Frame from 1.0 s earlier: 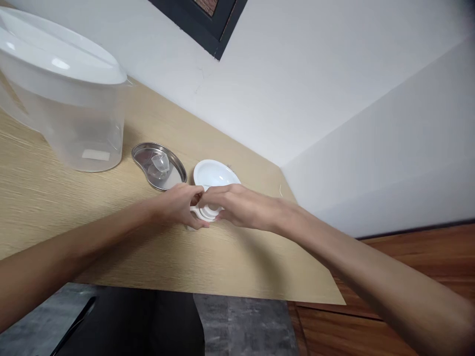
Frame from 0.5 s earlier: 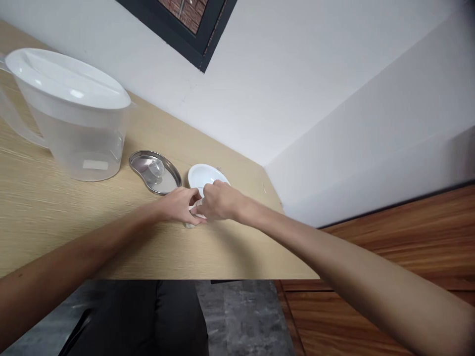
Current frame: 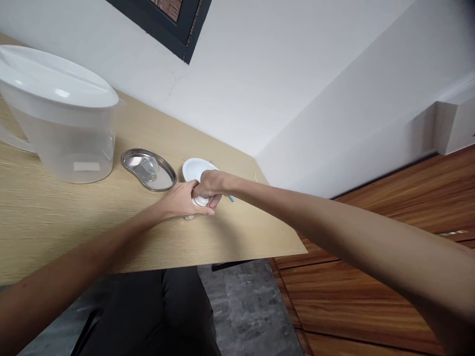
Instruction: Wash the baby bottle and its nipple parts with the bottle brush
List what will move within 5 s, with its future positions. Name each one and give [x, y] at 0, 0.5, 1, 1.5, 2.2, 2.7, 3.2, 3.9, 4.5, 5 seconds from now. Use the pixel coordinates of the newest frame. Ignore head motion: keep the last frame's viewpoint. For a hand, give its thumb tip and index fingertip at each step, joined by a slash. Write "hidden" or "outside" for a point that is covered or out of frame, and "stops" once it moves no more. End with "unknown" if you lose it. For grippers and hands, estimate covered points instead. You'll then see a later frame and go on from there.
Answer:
clear plastic bottle cap: [149, 166] [149, 166] [149, 166] [149, 166] [149, 166] [149, 166] [149, 166] [149, 166] [189, 149] [210, 194]
left hand: [210, 211]/[200, 194] [210, 211]/[203, 201] [207, 210]/[205, 198] [207, 210]/[201, 192] [204, 210]/[204, 189] [197, 211]/[205, 191] [201, 210]/[205, 190] [201, 220]/[205, 193] [204, 217]/[204, 191] [205, 214]/[204, 190]
right hand: [193, 200]/[202, 201] [194, 190]/[206, 192] [210, 202]/[193, 197] [194, 200]/[202, 199] [210, 208]/[197, 193] [197, 198]/[205, 202] [201, 207]/[201, 195] [151, 159]/[161, 155] [185, 150]/[185, 139] [211, 202]/[201, 192]

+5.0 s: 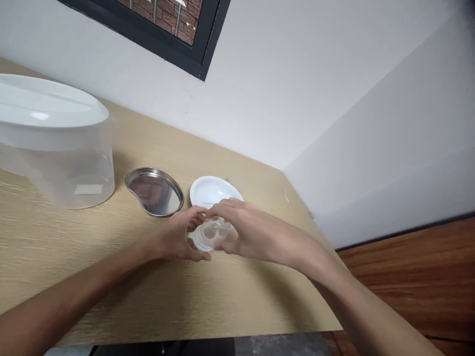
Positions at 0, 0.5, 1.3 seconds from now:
left hand: [210, 258]/[212, 220] [206, 248]/[205, 224] [209, 267]/[211, 207]
right hand: [217, 244]/[205, 226] [219, 242]/[198, 231] [242, 243]/[235, 219]

